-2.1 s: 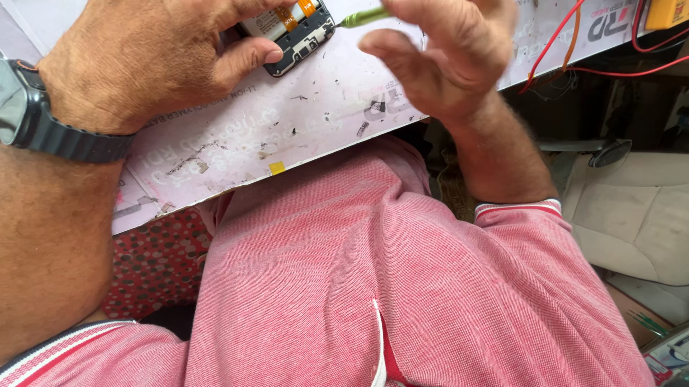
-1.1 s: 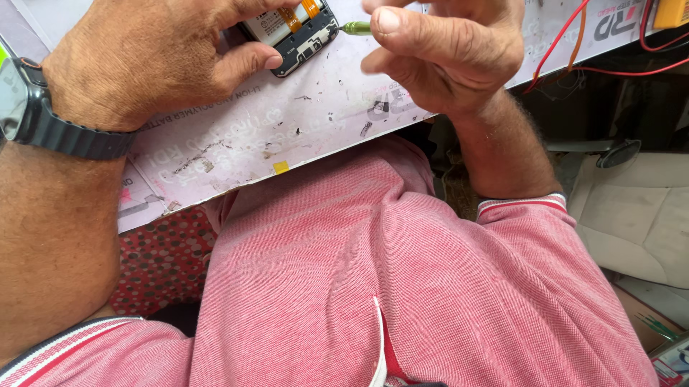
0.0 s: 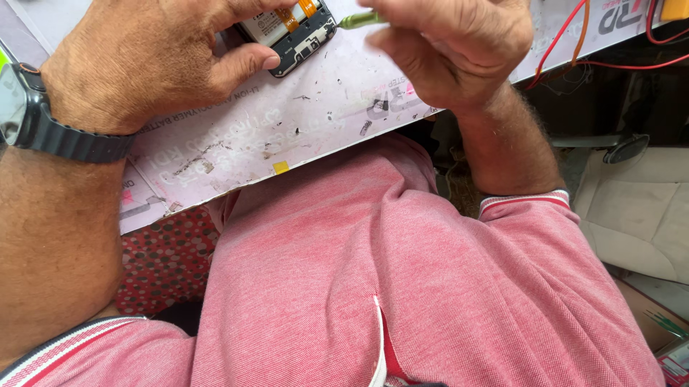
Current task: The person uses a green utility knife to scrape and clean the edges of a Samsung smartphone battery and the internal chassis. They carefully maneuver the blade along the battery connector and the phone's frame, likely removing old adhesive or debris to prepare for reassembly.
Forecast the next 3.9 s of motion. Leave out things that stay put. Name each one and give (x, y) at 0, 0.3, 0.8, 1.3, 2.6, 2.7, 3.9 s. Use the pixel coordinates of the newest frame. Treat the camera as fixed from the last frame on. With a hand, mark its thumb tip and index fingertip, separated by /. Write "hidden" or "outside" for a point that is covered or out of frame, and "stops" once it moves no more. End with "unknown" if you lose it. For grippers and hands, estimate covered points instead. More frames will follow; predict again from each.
green-handled precision tool: (364, 19) (356, 23) (347, 33) hidden (349, 8) (349, 24) (345, 19)
opened smartphone with exposed battery: (284, 26) (283, 27) (279, 28) (268, 10) (267, 3) (269, 3) (271, 8)
left hand: (274, 63)/(286, 7) (272, 63)/(287, 1) (276, 74)/outside (263, 56)/outside (265, 51)/outside stops
right hand: (366, 37)/(383, 3) (368, 37)/(378, 11) (358, 49)/(361, 24) (357, 55)/(349, 27) (359, 12)/outside (356, 15)/(352, 2) (363, 13)/(358, 1)

